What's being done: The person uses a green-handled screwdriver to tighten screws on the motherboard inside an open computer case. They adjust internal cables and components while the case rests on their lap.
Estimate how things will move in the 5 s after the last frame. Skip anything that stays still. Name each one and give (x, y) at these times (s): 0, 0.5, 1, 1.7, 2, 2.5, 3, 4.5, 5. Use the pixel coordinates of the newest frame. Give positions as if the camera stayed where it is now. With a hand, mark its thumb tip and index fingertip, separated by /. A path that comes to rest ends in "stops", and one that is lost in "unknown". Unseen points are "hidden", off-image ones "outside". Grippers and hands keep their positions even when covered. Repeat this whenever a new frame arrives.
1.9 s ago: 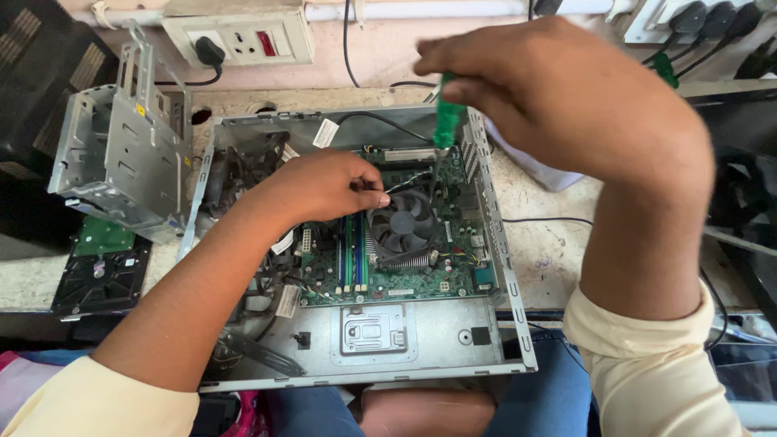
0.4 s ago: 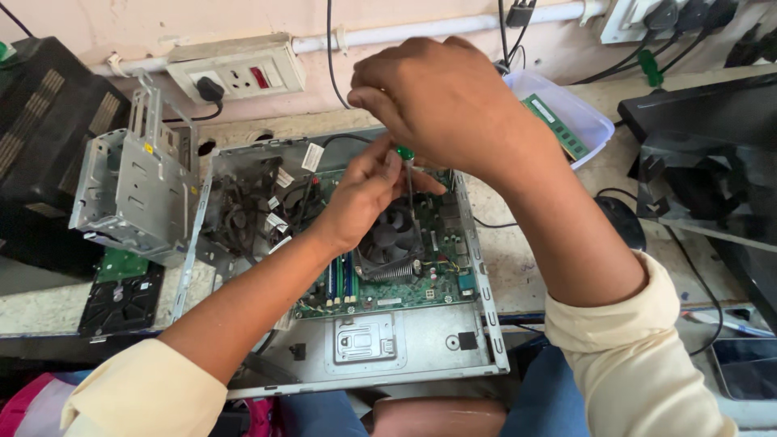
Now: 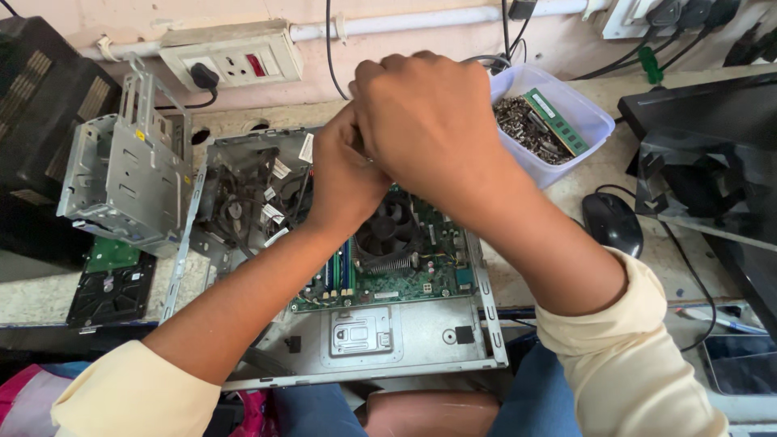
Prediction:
green-handled screwdriver: (401, 146) (402, 139) (404, 132) (398, 138) (398, 141) (399, 146) (394, 139) (363, 154) (370, 147)
left hand: (413, 143)/(389, 135) (395, 136)/(396, 141) (419, 153)/(414, 138) (392, 142)/(415, 132) (394, 146)/(411, 114) (394, 152)/(410, 146) (384, 270)/(371, 215) (383, 268)/(363, 214) (384, 269)/(361, 222)
right hand: (365, 102)/(383, 102) (366, 103)/(365, 75) (393, 114)/(387, 76) (374, 107)/(380, 79) (371, 88)/(421, 86) (396, 131)/(360, 85) (374, 119)/(345, 83) (339, 137)/(310, 99) (365, 128)/(333, 84)

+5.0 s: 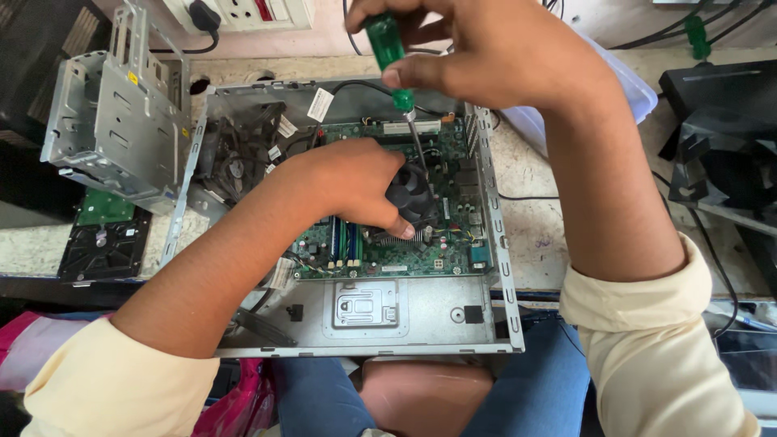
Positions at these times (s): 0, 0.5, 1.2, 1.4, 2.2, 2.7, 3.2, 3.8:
green-handled screwdriver: (404, 100) (425, 99) (424, 89) (448, 110) (471, 49) (434, 61) (466, 81) (451, 83)
left hand: (403, 238)/(380, 185) (403, 238)/(379, 185) (403, 234)/(379, 186) (406, 230)/(384, 180) (410, 235)/(390, 180) (410, 235)/(399, 176) (405, 228)/(388, 179) (413, 217)/(408, 163)
right hand: (399, 76)/(368, 18) (428, 64)/(410, 23) (406, 53)/(399, 1) (431, 89)/(430, 31) (464, 76)/(477, 15) (418, 79)/(433, 22) (423, 61)/(462, 15) (409, 60)/(443, 7)

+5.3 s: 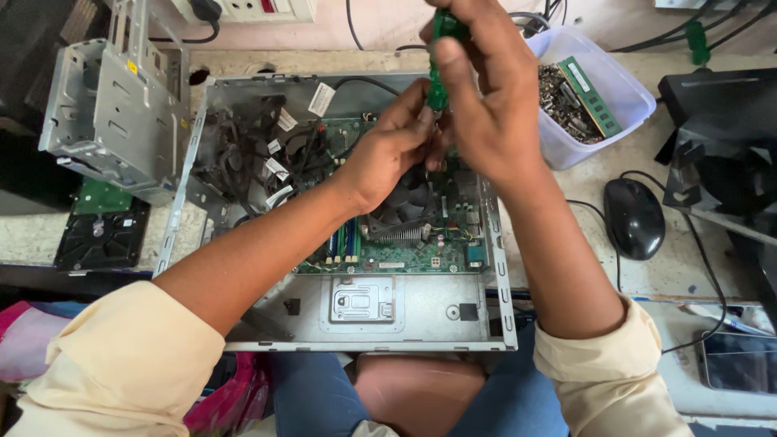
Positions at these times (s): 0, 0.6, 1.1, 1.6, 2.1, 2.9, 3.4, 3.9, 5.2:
green-handled screwdriver: (437, 97) (431, 100) (423, 117) (438, 102) (439, 94) (443, 98) (437, 99) (446, 103) (413, 103)
left hand: (433, 107)/(455, 100) (424, 103)/(451, 108) (427, 108)/(453, 100) (431, 107)/(452, 124) (452, 116)/(444, 104) (437, 113)/(450, 100) (451, 122)/(445, 118) (442, 115)/(448, 119) (365, 197)/(371, 160)
right hand: (431, 43)/(443, 1) (437, 62)/(438, 2) (419, 93)/(418, 36) (469, 29)/(436, 6) (453, 62)/outside (451, 64)/(448, 1) (452, 65)/(443, 1) (441, 69)/(455, 9) (394, 72)/(411, 11)

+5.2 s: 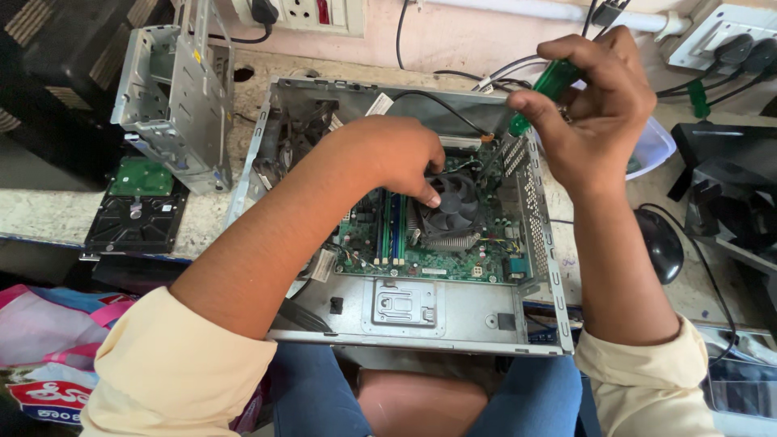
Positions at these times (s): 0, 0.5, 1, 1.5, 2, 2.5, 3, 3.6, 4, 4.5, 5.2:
green-handled screwdriver: (521, 121) (507, 121) (511, 128) (524, 121) (467, 158) (456, 167) (430, 165) (439, 172) (426, 171) (445, 170) (447, 161)
thin multicoloured fan cable: (461, 168) (461, 168) (461, 168) (453, 168) (446, 168) (437, 170) hidden hidden hidden hidden (457, 165)
left hand: (429, 205)/(432, 171) (424, 206)/(431, 174) (425, 207)/(431, 174) (403, 162)/(410, 161) (401, 166)/(403, 159) (401, 165)/(402, 161) (395, 152)/(405, 139) (396, 151)/(396, 146) (395, 149)/(391, 142) (384, 146)/(378, 138) (394, 52)/(389, 40)
right hand: (511, 92)/(537, 42) (507, 111)/(532, 51) (514, 112)/(538, 50) (555, 79)/(605, 13) (484, 147)/(519, 73) (479, 156)/(496, 83) (455, 150)/(442, 94) (441, 162)/(442, 113) (418, 164)/(420, 100) (491, 149)/(459, 113) (477, 134)/(434, 89)

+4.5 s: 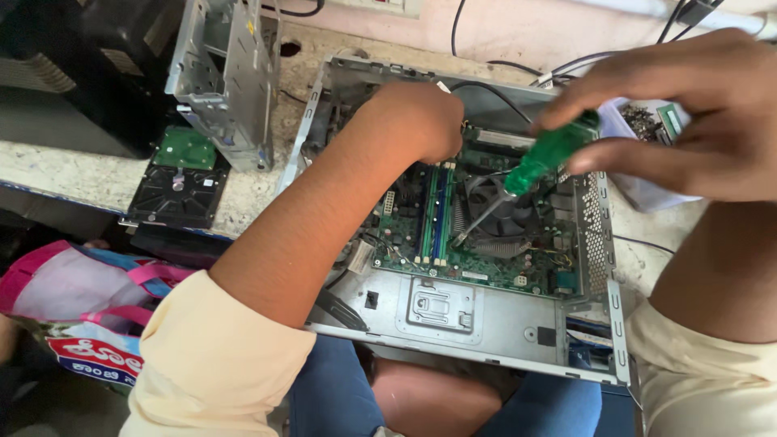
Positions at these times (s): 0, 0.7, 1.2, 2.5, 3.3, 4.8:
green-handled screwdriver: (520, 180) (526, 171) (534, 187) (595, 78) (548, 89) (543, 100)
thin multicoloured fan cable: hidden (537, 177) (537, 177) (537, 177) (517, 182) (519, 187)
left hand: (436, 141)/(429, 131) (469, 42)/(464, 29) (426, 144)/(428, 144) (406, 191)/(408, 181) (408, 206)/(405, 197) (390, 149)/(385, 151)
right hand: (575, 164)/(548, 120) (566, 146)/(526, 92) (543, 174)/(615, 134) (670, 33)/outside (527, 86)/(528, 75) (519, 100)/(514, 84)

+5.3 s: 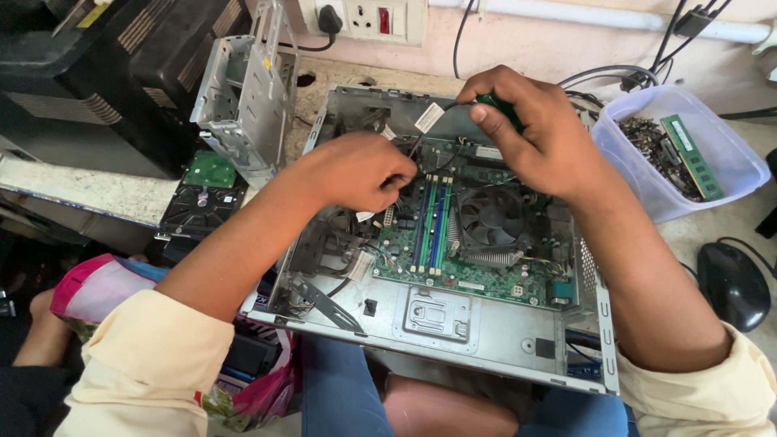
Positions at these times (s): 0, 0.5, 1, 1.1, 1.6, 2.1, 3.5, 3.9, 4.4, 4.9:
green-handled screwdriver: (500, 109) (498, 110) (497, 111) (495, 110) (497, 110) (495, 111) (492, 113) (492, 112) (495, 115) (495, 135)
thin multicoloured fan cable: (476, 186) (477, 187) (474, 187) (473, 187) (474, 185) (475, 185) (468, 187) (464, 191) (433, 181) (393, 167)
left hand: (390, 193)/(385, 188) (395, 220)/(400, 203) (393, 221)/(398, 205) (391, 219)/(397, 204) (404, 213)/(391, 200) (402, 219)/(409, 205) (401, 199)/(379, 190) (401, 206)/(393, 204) (386, 303)/(366, 291) (346, 162)/(346, 171)
right hand: (474, 111)/(469, 98) (472, 113)/(467, 100) (471, 113)/(468, 101) (471, 113)/(468, 101) (470, 114)/(467, 102) (468, 114)/(466, 101) (468, 117)/(465, 108) (467, 116)/(462, 105) (472, 120)/(465, 107) (452, 202)/(458, 129)

